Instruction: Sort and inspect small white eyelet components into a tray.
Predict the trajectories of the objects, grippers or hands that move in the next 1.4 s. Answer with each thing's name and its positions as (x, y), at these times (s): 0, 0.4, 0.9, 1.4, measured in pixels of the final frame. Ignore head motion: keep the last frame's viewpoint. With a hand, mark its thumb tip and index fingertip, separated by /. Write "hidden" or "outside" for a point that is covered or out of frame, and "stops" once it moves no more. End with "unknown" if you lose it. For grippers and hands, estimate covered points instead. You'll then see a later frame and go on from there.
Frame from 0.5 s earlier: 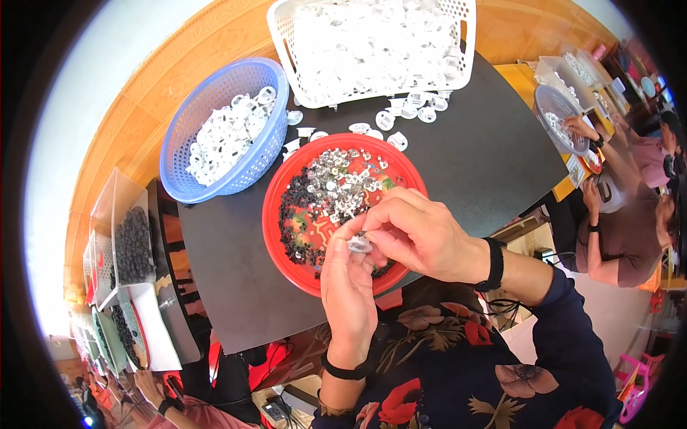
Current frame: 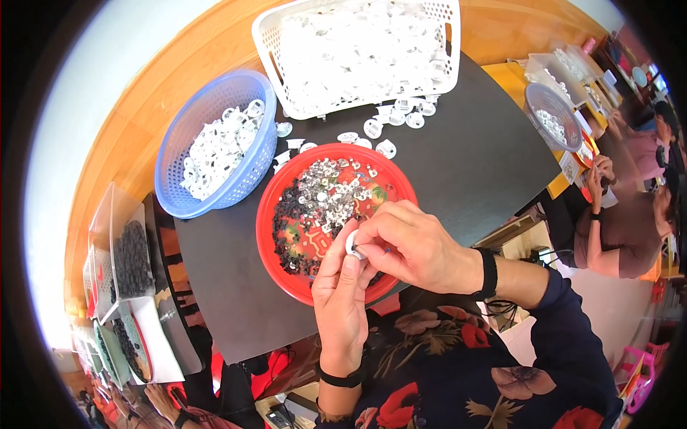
left hand: (351, 253)/(351, 224) (353, 255)/(346, 227) (351, 246)/(343, 224) (340, 247)/(333, 221)

